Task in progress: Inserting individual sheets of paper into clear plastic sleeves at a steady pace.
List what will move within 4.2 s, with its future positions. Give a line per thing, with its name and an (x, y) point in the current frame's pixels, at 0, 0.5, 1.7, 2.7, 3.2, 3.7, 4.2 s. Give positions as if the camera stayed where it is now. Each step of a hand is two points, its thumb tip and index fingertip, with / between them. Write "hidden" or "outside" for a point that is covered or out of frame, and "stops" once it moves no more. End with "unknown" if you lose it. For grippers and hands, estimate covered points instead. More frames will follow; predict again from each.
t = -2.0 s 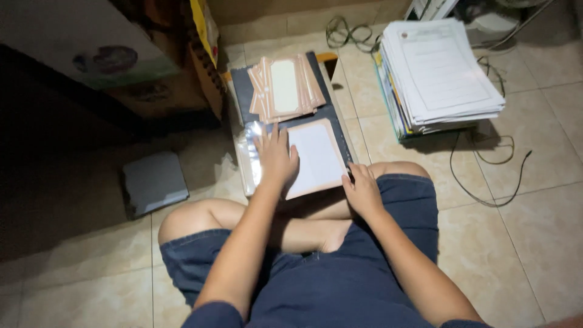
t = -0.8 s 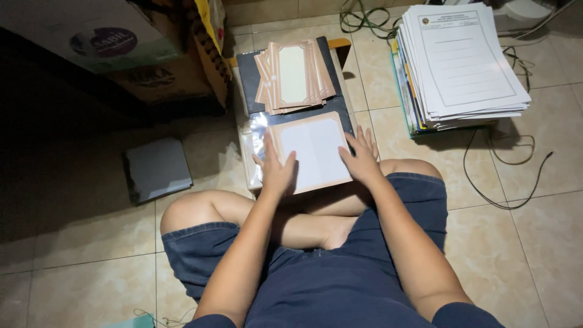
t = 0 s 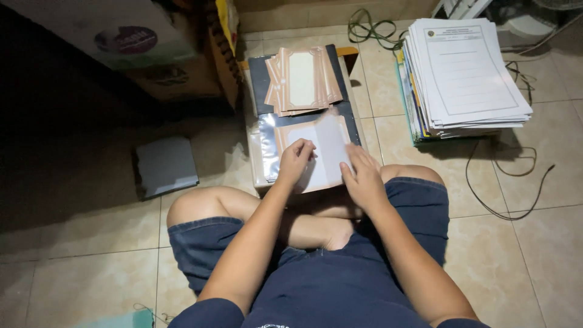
peach-bordered folding card: (316, 157) (309, 155) (303, 158) stops
left hand: (310, 143)/(315, 150) (315, 147)/(311, 146) (291, 141)/(272, 127) (311, 146)/(308, 127) stops
right hand: (342, 163)/(347, 148) (330, 175)/(315, 165) (325, 177)/(318, 158) (328, 173)/(321, 153) (326, 168)/(314, 149) (321, 147)/(310, 127) (328, 166)/(318, 146)

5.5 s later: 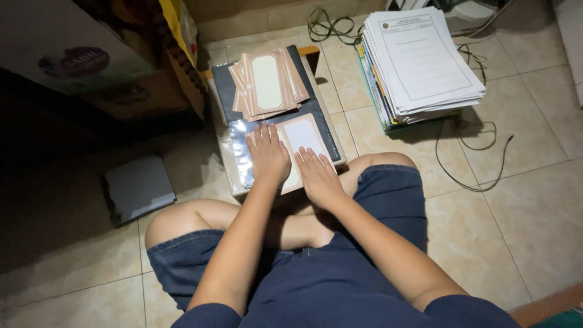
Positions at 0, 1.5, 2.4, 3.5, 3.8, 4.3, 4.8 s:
left hand: (281, 143)/(272, 126) (287, 156)/(280, 135) (285, 153)/(278, 133) (284, 149)/(279, 129) (286, 146)/(281, 127) (281, 148)/(273, 128) (278, 147)/(270, 128)
right hand: (304, 173)/(296, 155) (311, 178)/(293, 158) (295, 160)/(288, 140) (299, 166)/(292, 148) (298, 160)/(293, 142) (306, 178)/(291, 160) (288, 142)/(281, 123)

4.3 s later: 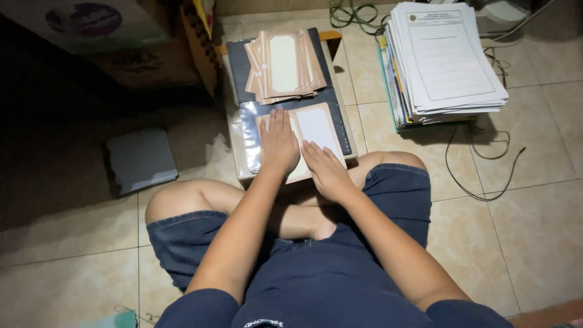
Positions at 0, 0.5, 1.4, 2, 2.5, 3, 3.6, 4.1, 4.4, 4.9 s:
peach-bordered folding card: (281, 148) (280, 148) (279, 149) (279, 147) (280, 148) (276, 121) (279, 67) stops
peach-bordered folding card: (316, 135) (316, 135) (316, 135) (316, 135) (316, 135) (316, 135) (316, 135) (301, 139) (300, 139) (292, 140)
left hand: (291, 134)/(285, 113) (288, 133)/(281, 113) (289, 131)/(283, 113) (289, 133)/(282, 112) (301, 149)/(303, 129) (283, 138)/(296, 110) (315, 114)/(314, 95) (308, 151)/(307, 132) (306, 132)/(300, 121) (296, 137)/(292, 120)
right hand: (313, 169)/(300, 148) (299, 129)/(293, 109) (303, 146)/(291, 126) (297, 131)/(286, 112) (314, 166)/(309, 146) (321, 157)/(317, 143) (321, 157)/(318, 140) (325, 156)/(338, 142) (307, 164)/(308, 144) (310, 156)/(304, 135)

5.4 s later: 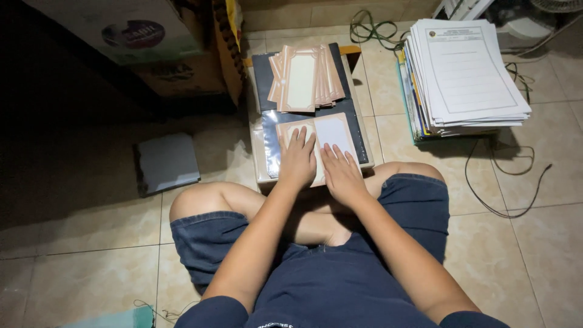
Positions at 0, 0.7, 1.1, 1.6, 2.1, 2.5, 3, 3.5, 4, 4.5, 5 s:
left hand: (314, 152)/(315, 135) (310, 143)/(311, 124) (307, 143)/(306, 123) stops
right hand: (326, 170)/(321, 150) (329, 178)/(317, 156) (320, 147)/(314, 129) (322, 151)/(317, 133) (329, 178)/(316, 157) (319, 142)/(307, 121) (329, 180)/(318, 157) (319, 150)/(314, 132) (317, 143)/(315, 125) (328, 175)/(316, 155) (321, 156)/(309, 135)

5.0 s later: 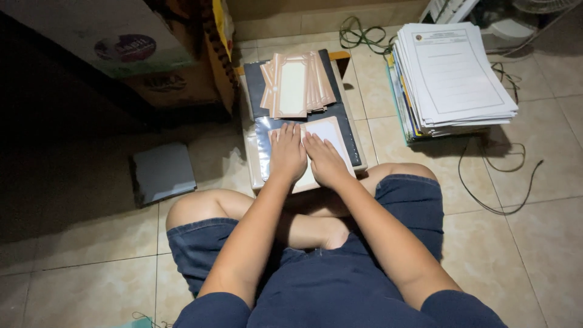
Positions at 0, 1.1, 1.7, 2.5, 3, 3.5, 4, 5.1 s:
left hand: (300, 144)/(298, 126) (301, 144)/(299, 126) (301, 143)/(299, 125) (306, 141)/(305, 125) (309, 157)/(304, 137) (310, 158)/(304, 138) (310, 161)/(304, 140) (311, 164)/(306, 143)
right hand: (316, 158)/(304, 138) (325, 179)/(312, 159) (318, 158)/(312, 141) (323, 181)/(313, 162) (315, 150)/(307, 132) (313, 153)/(309, 133) (323, 175)/(312, 156) (316, 148)/(308, 131)

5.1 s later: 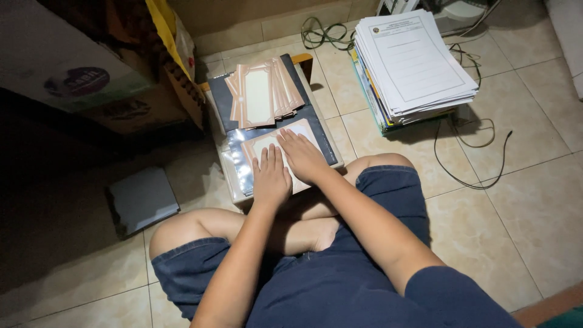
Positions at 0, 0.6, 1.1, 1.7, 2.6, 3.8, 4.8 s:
peach-bordered folding card: (271, 165) (259, 176) (263, 86) stops
peach-bordered folding card: (305, 137) (305, 137) (305, 137) (305, 137) (298, 147) (275, 160) (270, 163)
left hand: (286, 169)/(278, 149) (271, 183)/(277, 161) (274, 109)/(279, 95) (290, 158)/(282, 140) (288, 147)/(286, 139) (285, 152)/(281, 134) (276, 150)/(269, 132)
right hand: (288, 153)/(277, 136) (298, 149)/(287, 140) (300, 146)/(289, 138) (296, 150)/(290, 139) (300, 181)/(294, 166) (302, 181)/(289, 165) (297, 169)/(282, 151)

